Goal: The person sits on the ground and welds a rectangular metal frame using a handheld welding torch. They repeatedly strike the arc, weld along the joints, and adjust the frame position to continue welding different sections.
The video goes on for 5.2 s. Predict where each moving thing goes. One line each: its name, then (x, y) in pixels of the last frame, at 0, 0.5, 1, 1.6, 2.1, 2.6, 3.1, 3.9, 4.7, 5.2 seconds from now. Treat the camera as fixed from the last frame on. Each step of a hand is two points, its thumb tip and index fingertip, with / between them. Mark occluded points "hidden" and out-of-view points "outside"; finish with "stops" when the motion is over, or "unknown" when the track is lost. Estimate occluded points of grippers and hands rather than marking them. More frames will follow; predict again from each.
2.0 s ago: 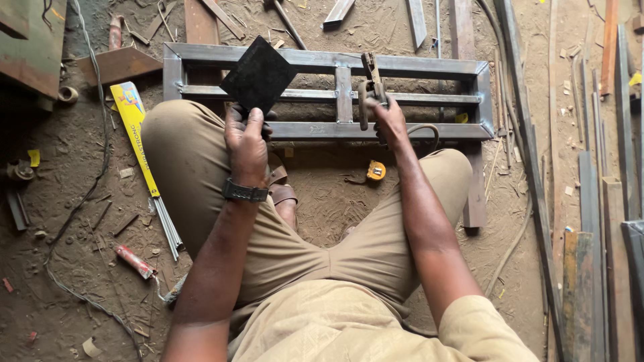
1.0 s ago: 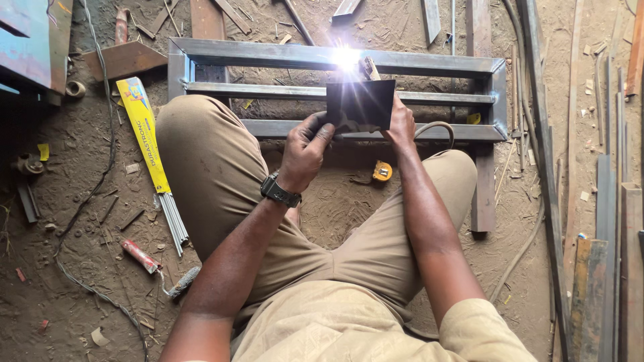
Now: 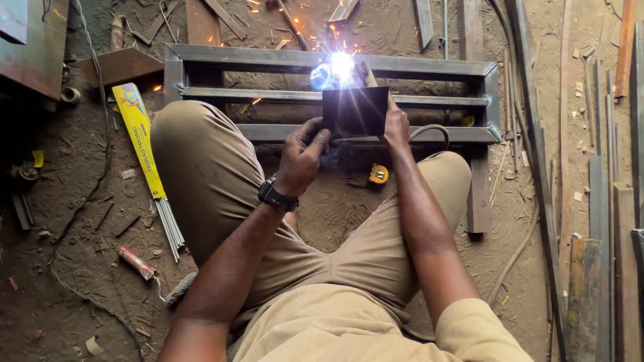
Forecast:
right hand: (369, 110)/(388, 89) (371, 112)/(390, 85) (386, 112)/(389, 88) (388, 101)/(387, 87) (372, 110)/(387, 89) (370, 112)/(389, 88) (370, 112)/(388, 88) (384, 108)/(391, 90) (380, 114)/(391, 89) (386, 113)/(390, 90)

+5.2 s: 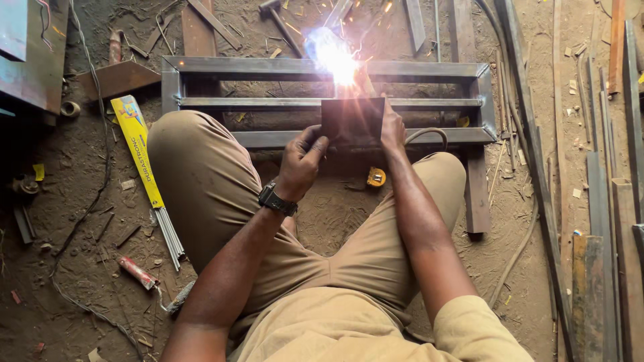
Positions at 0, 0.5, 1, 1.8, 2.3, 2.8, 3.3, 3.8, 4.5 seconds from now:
black rectangular welding glass: (352, 123) (300, 97) (277, 112) (334, 144) (346, 155) stops
welding electrode holder with cable: (366, 88) (379, 94) (385, 138) (373, 148) (380, 155) stops
left hand: (326, 138)/(333, 128) (286, 124)/(291, 119) (276, 141)/(275, 138) (314, 167)/(316, 156) (327, 173)/(332, 164) stops
right hand: (383, 113)/(386, 91) (364, 122)/(396, 90) (375, 169)/(403, 139) (365, 176)/(387, 144) (371, 170)/(385, 141) (365, 179)/(386, 145) stops

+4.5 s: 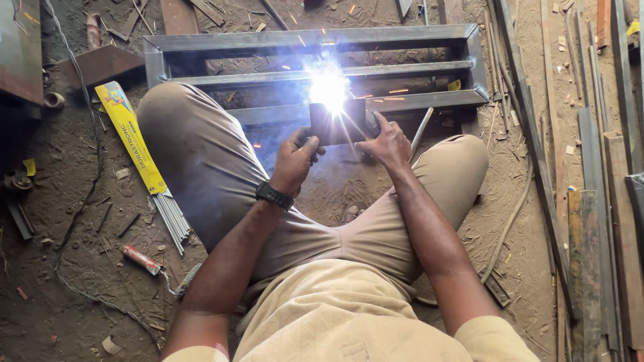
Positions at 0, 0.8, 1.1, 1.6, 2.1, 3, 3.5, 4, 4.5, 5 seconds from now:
black rectangular welding glass: (337, 122) (327, 114) (289, 98) (334, 117) (342, 125) (340, 124) (340, 125) (341, 126) (341, 126) (286, 96)
welding electrode holder with cable: (370, 122) (364, 110) (362, 115) (368, 118) (374, 121) (372, 122) (372, 124) (372, 123) (374, 122) (363, 114)
left hand: (316, 140)/(322, 132) (308, 134)/(310, 126) (282, 125)/(283, 118) (313, 136)/(315, 126) (319, 140)/(325, 133) (317, 141)/(320, 132) (317, 141)/(323, 134) (318, 141)/(325, 135) (319, 141)/(323, 134) (282, 124)/(282, 117)
right hand: (359, 147)/(377, 111) (358, 140)/(381, 105) (358, 144)/(380, 110) (357, 143)/(378, 109) (353, 134)/(378, 110) (366, 137)/(378, 107) (369, 136)/(378, 109) (372, 139)/(378, 110) (364, 132)/(381, 112) (358, 142)/(378, 109)

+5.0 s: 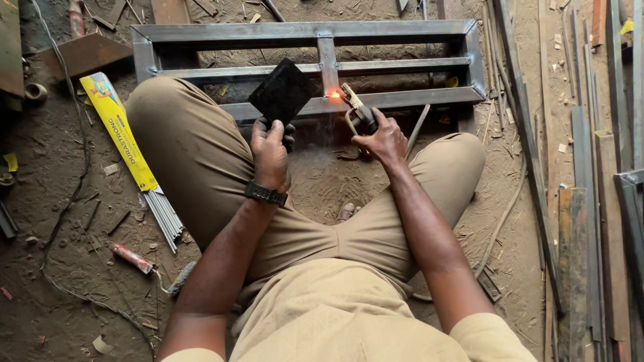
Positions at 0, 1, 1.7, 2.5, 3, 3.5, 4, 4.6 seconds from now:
black rectangular welding glass: (283, 93) (340, 121) (214, 96) hidden hidden hidden (186, 359) outside
welding electrode holder with cable: (360, 113) (371, 122) (368, 106) (376, 20) (251, 2) (224, 31) (200, 36) (211, 51)
left hand: (278, 121)/(279, 113) (318, 137)/(323, 130) (234, 139)/(234, 135) (199, 292)/(209, 310) (210, 308)/(217, 315) (225, 314)/(227, 314) (185, 354)/(176, 351) outside
right hand: (355, 141)/(375, 108) (351, 139)/(374, 110) (360, 137)/(390, 106) (373, 71)/(403, 23) (271, 50)/outside (237, 66)/(235, 17) (220, 75)/(213, 24) (211, 87)/(225, 66)

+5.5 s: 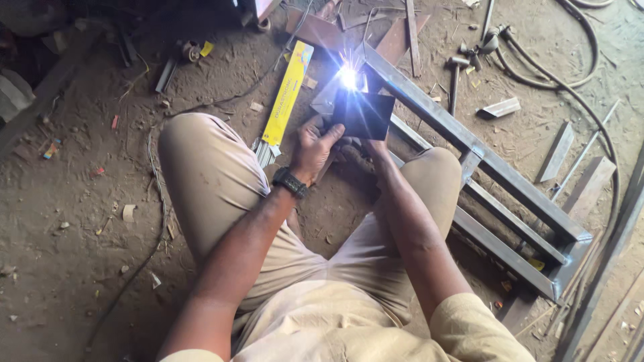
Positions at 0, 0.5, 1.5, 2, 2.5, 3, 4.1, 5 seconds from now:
black rectangular welding glass: (363, 115) (357, 103) (354, 101) (354, 104) (353, 104) (333, 109) (222, 218) hidden
welding electrode holder with cable: (364, 86) (362, 75) (362, 74) (359, 76) (358, 75) hidden (446, 127) (436, 103)
left hand: (342, 123)/(345, 120) (335, 119)/(338, 115) (332, 119)/(333, 114) (336, 114)/(335, 113) (335, 116)/(337, 110) (305, 110)/(311, 111) (216, 192)/(214, 202) (260, 193)/(249, 186)
right hand: (351, 113)/(359, 104) (353, 114)/(360, 108) (350, 112)/(358, 108) (349, 112)/(358, 109) (348, 114)/(357, 111) (336, 123)/(350, 116) (479, 100)/(459, 102) (417, 117)/(430, 112)

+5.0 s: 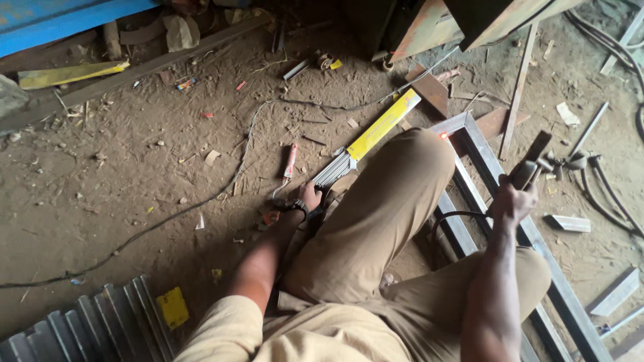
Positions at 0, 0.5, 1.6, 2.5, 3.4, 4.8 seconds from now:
black rectangular welding glass: hidden hidden (272, 242) (405, 108) (380, 120) (369, 83)
welding electrode holder with cable: (528, 168) (503, 160) (501, 166) (492, 188) (482, 187) (460, 196)
thin grey welding rod: hidden hidden (278, 166) (468, 96) (432, 111) (438, 133)
left hand: (325, 185)/(318, 175) (316, 170)/(314, 164) (286, 224)/(286, 219) (454, 96)/(452, 80) (426, 112)/(425, 99) (350, 68)/(359, 68)
right hand: (504, 174)/(517, 174) (486, 178)/(509, 174) (481, 181)/(494, 178) (472, 200)/(478, 197) (464, 199)/(468, 201) (439, 221)/(471, 200)

